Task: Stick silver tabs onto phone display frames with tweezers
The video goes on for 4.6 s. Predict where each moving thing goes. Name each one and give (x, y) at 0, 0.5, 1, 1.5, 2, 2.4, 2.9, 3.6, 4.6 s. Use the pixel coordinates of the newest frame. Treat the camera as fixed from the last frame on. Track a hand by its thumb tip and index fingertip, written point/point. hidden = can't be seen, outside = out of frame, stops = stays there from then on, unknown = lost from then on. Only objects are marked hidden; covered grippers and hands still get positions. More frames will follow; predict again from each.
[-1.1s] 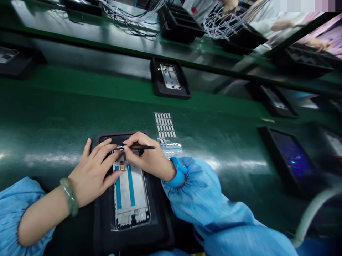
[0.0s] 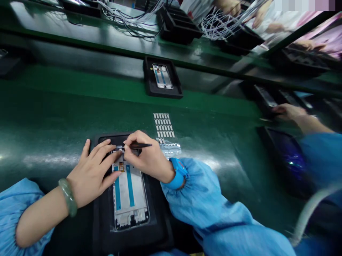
black tweezers: (137, 146) (139, 140) (139, 144) (139, 141) (140, 144) (194, 130) (192, 131) (185, 133) (190, 129)
black tray with phone frame: (131, 193) (131, 193) (131, 193) (131, 193) (131, 193) (130, 189) (91, 126) (59, 63) (59, 63)
left hand: (118, 171)/(121, 154) (117, 170)/(121, 153) (117, 170)/(120, 154) (117, 169)/(121, 153) (118, 169)/(123, 158) (153, 181)/(141, 168) (124, 141)/(120, 136) (146, 145)/(152, 131) (127, 90)/(123, 82)
right hand: (128, 147)/(127, 148) (128, 144)/(130, 142) (129, 145)/(129, 144) (127, 144)/(128, 142) (129, 147)/(129, 146) (172, 126)/(177, 125) (183, 128)/(185, 129) (177, 130)/(178, 130) (185, 126)/(186, 125)

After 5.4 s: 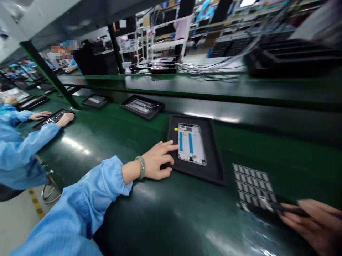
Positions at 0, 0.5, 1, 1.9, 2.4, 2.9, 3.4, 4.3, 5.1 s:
black tweezers: hidden hidden (245, 199) (211, 201) (213, 192) (210, 193) (210, 193) (209, 194) (207, 186)
black tray with phone frame: (193, 146) (182, 189) (187, 220) (191, 242) stops
left hand: (170, 169)/(172, 165) (167, 241)/(171, 235) outside (169, 188)/(171, 191) (169, 197)/(172, 192) (168, 198)/(172, 194) (168, 198)/(172, 194) (168, 197)/(179, 194) (172, 198)/(179, 191)

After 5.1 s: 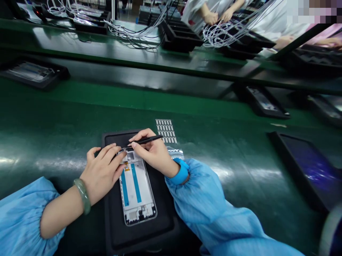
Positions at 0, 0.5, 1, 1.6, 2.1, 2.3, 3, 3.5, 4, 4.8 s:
black tweezers: (144, 141) (141, 145) (142, 147) (140, 148) (148, 139) (144, 143) (138, 146) (137, 140) (137, 143) (143, 145)
left hand: (122, 162)/(126, 154) (122, 163)/(126, 153) (122, 163)/(126, 153) (123, 163)/(126, 152) (125, 166)/(128, 153) (125, 170)/(127, 154) stops
right hand: (133, 144)/(135, 140) (131, 147)/(132, 144) (132, 149)/(132, 147) (133, 150)/(131, 148) (135, 143)/(137, 140) (133, 146)/(136, 143) (130, 148)/(130, 146) (129, 143)/(130, 142) (130, 146)/(129, 145) (132, 148)/(133, 146)

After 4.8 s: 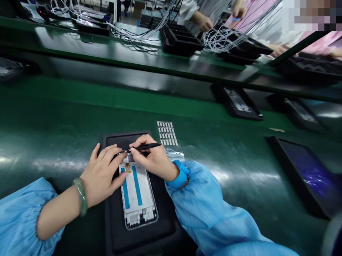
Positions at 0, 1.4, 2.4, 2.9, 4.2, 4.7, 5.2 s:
black tweezers: (144, 147) (144, 146) (142, 146) (136, 148) (138, 147) (142, 144) (146, 145)

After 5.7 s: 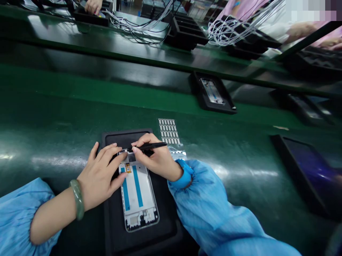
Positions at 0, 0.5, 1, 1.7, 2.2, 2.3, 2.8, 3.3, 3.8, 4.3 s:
black tweezers: (148, 146) (147, 147) (147, 146) (145, 146) (145, 147) (149, 145) (153, 137) (146, 143) stops
left hand: (124, 171)/(127, 155) (124, 171)/(128, 155) (123, 167)/(126, 153) (124, 148)/(124, 150) (124, 148)/(124, 150) (124, 148)/(124, 150) (125, 153)/(125, 147) (123, 155)/(121, 149) stops
right hand: (135, 149)/(137, 146) (135, 149)/(136, 147) (135, 148)/(136, 147) (133, 148)/(133, 147) (135, 148)/(135, 147) (137, 145)/(140, 144) (138, 140)/(143, 137) (135, 147)/(134, 144) stops

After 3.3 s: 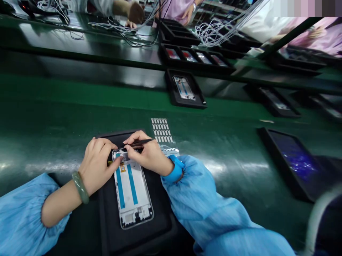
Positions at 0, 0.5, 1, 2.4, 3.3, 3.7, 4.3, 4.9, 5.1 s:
black tweezers: (139, 143) (139, 141) (139, 142) (134, 147) (133, 143) (146, 135) (161, 131) (139, 143) (139, 143)
left hand: (119, 156)/(116, 150) (119, 156)/(117, 150) (119, 156)/(117, 150) (119, 156)/(117, 151) (119, 155)/(116, 150) (118, 155)/(116, 150) (174, 212)/(163, 178) (175, 215)/(165, 179) (176, 216)/(165, 180)
right hand: (129, 147)/(128, 144) (129, 146)/(129, 142) (127, 146)/(129, 143) (124, 149)/(123, 149) (125, 147)/(124, 145) (133, 140)/(134, 137) (144, 134)/(148, 132) (127, 149)/(128, 145) (127, 149)/(128, 145)

